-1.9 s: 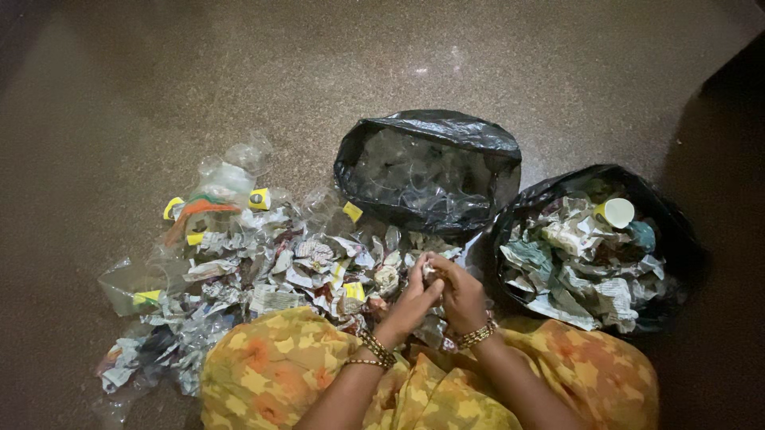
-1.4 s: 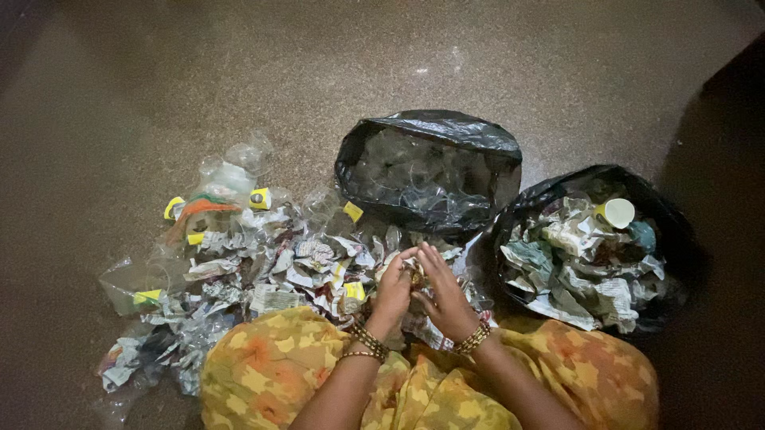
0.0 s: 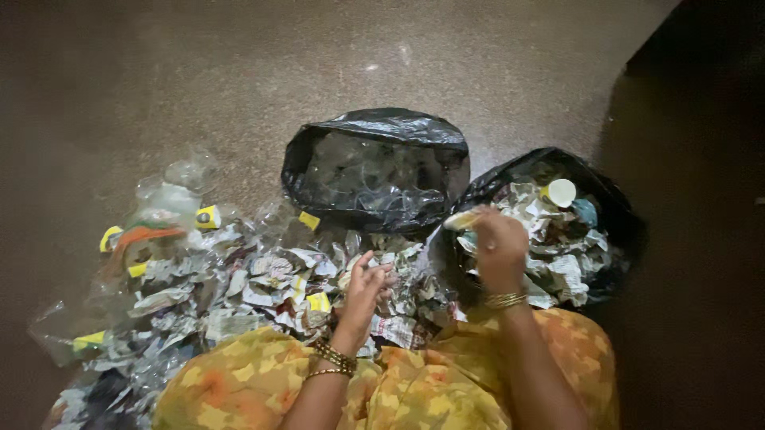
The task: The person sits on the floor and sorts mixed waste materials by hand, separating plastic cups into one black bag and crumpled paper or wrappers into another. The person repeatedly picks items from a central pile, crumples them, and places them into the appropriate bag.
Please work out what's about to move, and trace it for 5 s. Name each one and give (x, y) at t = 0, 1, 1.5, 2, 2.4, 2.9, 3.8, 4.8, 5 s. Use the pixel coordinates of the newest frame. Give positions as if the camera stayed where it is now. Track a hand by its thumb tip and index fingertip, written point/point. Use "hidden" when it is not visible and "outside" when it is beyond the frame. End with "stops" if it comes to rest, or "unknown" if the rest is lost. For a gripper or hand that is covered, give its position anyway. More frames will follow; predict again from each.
crumpled paper with red and yellow print: (466, 221) (528, 210) stops
clear plastic cup: hidden hidden (409, 272) (408, 271) (401, 274) (390, 270) (398, 273) (398, 269) (391, 272)
left hand: (380, 270)/(373, 253) (378, 265)/(374, 249) (392, 268)/(384, 251) (405, 284)/(396, 258) (398, 283)/(390, 259) (391, 272)/(381, 265) (374, 262)/(379, 268) (394, 273)/(383, 255) (385, 271)/(382, 258)
right hand: (480, 225)/(479, 221) (445, 279)/(435, 258) (423, 263)/(420, 255) (412, 273)/(417, 266) (415, 271)/(410, 265) (405, 286)/(403, 247) (409, 272)/(419, 256) (402, 285)/(397, 271) (406, 280)/(407, 279)

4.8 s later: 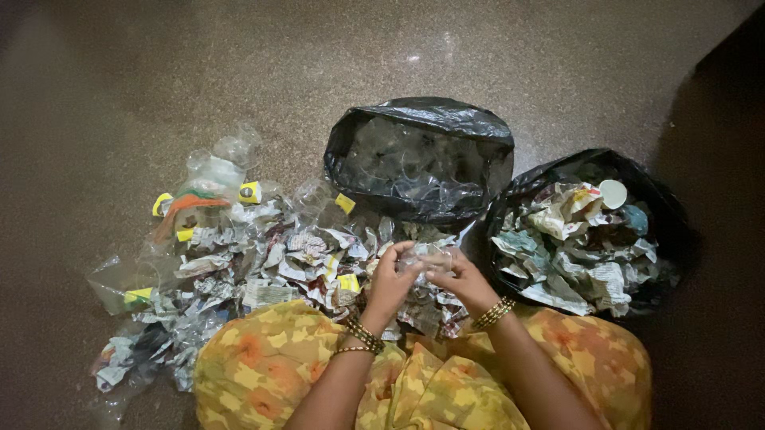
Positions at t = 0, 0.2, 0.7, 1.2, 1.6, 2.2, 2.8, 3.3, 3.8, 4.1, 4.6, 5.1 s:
black bag of plastic cups: (418, 160) (418, 160) (418, 160) (418, 160) (418, 160) (418, 160) (418, 160) (413, 162) (430, 142) (417, 144) (411, 149) (417, 146)
clear plastic cup: (427, 259) (419, 261) (418, 269) (424, 272) (417, 265) (431, 256) (428, 172) hidden hidden hidden hidden hidden
left hand: (423, 262)/(413, 243) (413, 259)/(411, 247) (402, 252)/(400, 249) (401, 253)/(411, 255) (408, 271)/(400, 248) (407, 271)/(394, 242) (391, 239)/(383, 221) (385, 227)/(379, 214) (370, 200)/(374, 196) (368, 210)/(371, 205) (373, 227)/(377, 217) (376, 247)/(380, 232)
right hand: (429, 275)/(424, 261) (432, 271)/(434, 271) (428, 274)/(426, 254) (441, 277)/(439, 273) (446, 275)/(434, 248) (451, 264)/(453, 245) (437, 193)/(438, 160) (447, 160)/(442, 155) (487, 36)/(488, 21) (454, 83)/(438, 59) (432, 255)/(437, 254) (430, 266)/(423, 253)

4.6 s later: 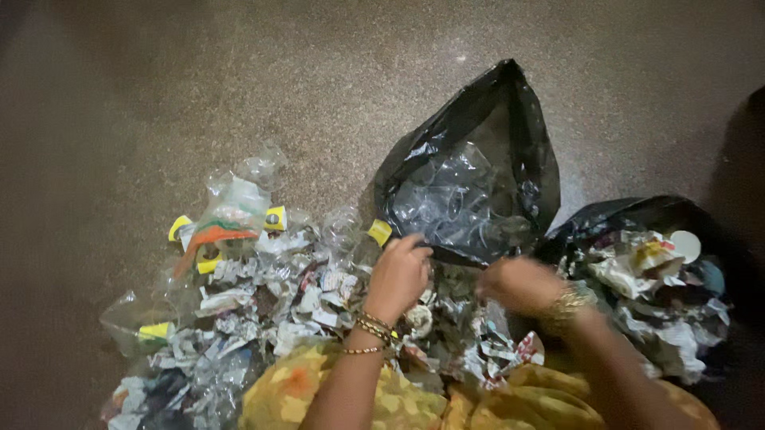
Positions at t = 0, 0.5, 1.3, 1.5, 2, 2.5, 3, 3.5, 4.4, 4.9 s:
crumpled newspaper piece: hidden hidden (472, 326) (458, 312) (467, 318) (481, 304) (473, 311) (465, 308) (458, 305) (473, 314)
left hand: (424, 264)/(428, 253) (431, 289)/(435, 273) (460, 323)/(462, 306) (440, 304)/(436, 294) (442, 312)/(447, 306) (483, 326)/(460, 295) (477, 319)/(472, 300) (464, 306)/(450, 296) (456, 304)/(450, 295) (487, 328)/(464, 302)
right hand: (483, 293)/(486, 291) (469, 297)/(460, 283) (482, 329)/(479, 307) (487, 323)/(480, 309) (465, 356)/(483, 291) (487, 307)/(488, 292) (485, 304)/(476, 303) (466, 337)/(478, 291) (459, 346)/(472, 295) (483, 329)/(481, 311)

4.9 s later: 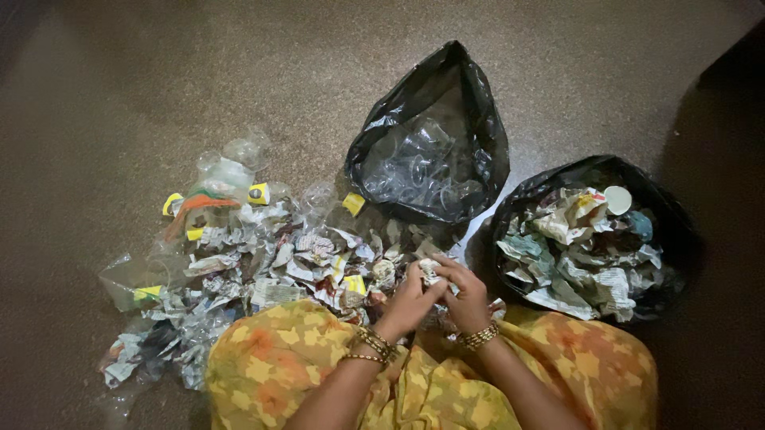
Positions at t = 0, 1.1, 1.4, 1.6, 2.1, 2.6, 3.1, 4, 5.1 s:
black bag of paper waste: (593, 239) (593, 239) (593, 239) (569, 232) (578, 229) (604, 212) (579, 232) (621, 204) (610, 226)
crumpled newspaper piece: (430, 272) (606, 222) (582, 229) hidden hidden hidden hidden hidden hidden
left hand: (442, 284)/(425, 264) (436, 280)/(433, 264) (477, 275)/(468, 277) (486, 273)/(471, 280) (494, 253)/(484, 264) (495, 225)/(487, 237) (475, 220)/(493, 225) (508, 192)/(506, 185) (490, 192)/(492, 166)
right hand: (439, 285)/(435, 268) (599, 233)/(620, 221) (572, 247)/(583, 226) (544, 261)/(545, 247) (649, 273)/(670, 275) (745, 250)/(749, 244) (701, 241)/(662, 250) (759, 197)/outside (554, 286)/(567, 255)

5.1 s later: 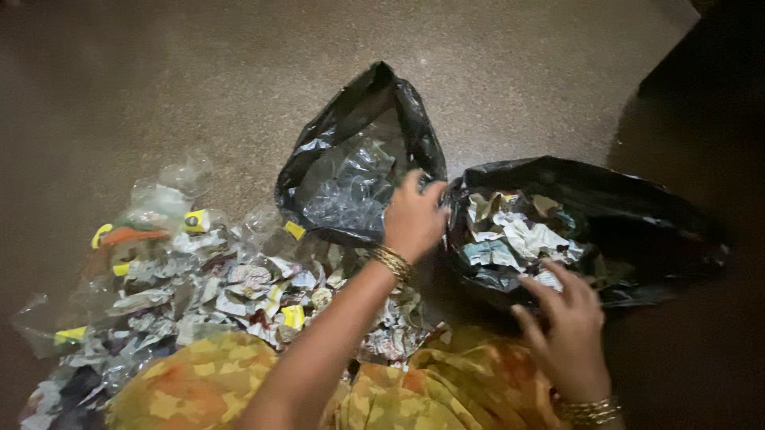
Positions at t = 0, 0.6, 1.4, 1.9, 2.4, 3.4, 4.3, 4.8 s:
clear plastic cup: hidden hidden hidden (376, 259) (378, 290) (374, 289) (379, 284) (378, 308)
left hand: (445, 212)/(444, 186) (291, 189)/(290, 181) (312, 242)/(284, 202) (360, 301)/(347, 271) (377, 304)/(365, 261) (374, 296)/(357, 279) (372, 294)/(369, 273) (371, 288)/(369, 273)
right hand: (511, 311)/(522, 278) (406, 216)/(409, 191) (403, 234)/(396, 230) (374, 282)/(373, 268) (404, 298)/(413, 292) (384, 312)/(398, 262) (403, 287)/(402, 265) (390, 312)/(387, 279)

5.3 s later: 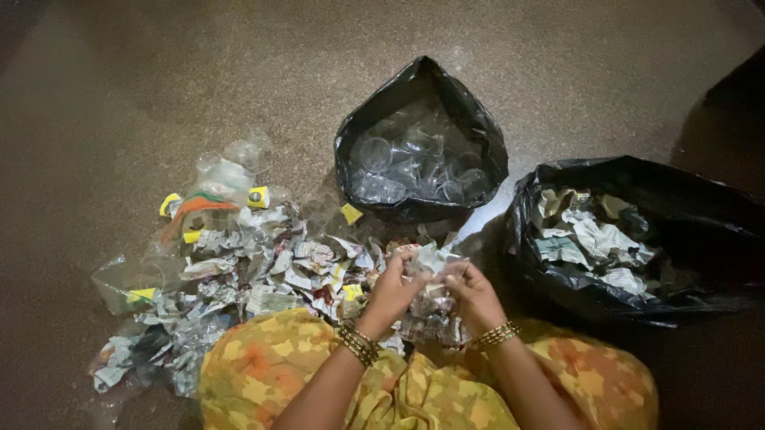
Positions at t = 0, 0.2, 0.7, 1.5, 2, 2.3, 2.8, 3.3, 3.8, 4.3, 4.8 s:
clear plastic cup: (435, 276) (438, 270) (441, 291) (422, 276) (429, 283) (427, 274) (446, 221) (455, 186) hidden hidden hidden
crumpled newspaper scrap: hidden hidden hidden hidden hidden hidden hidden hidden (436, 259) (443, 271) (429, 281)
left hand: (426, 273)/(417, 255) (423, 280)/(417, 259) (426, 272)/(425, 267) (418, 283)/(409, 255) (430, 293)/(420, 269) (410, 277)/(412, 267) (408, 259)/(400, 228) (404, 253)/(394, 228) (406, 258)/(399, 233) (412, 263)/(405, 239) (422, 273)/(420, 250)
right hand: (448, 278)/(447, 271) (450, 281)/(451, 255) (454, 289)/(454, 283) (441, 289)/(445, 251) (451, 279)/(449, 270) (451, 284)/(446, 260) (459, 237)/(464, 233) (451, 203)/(458, 190) (442, 267)/(433, 241) (450, 262)/(448, 253) (445, 277)/(440, 251)

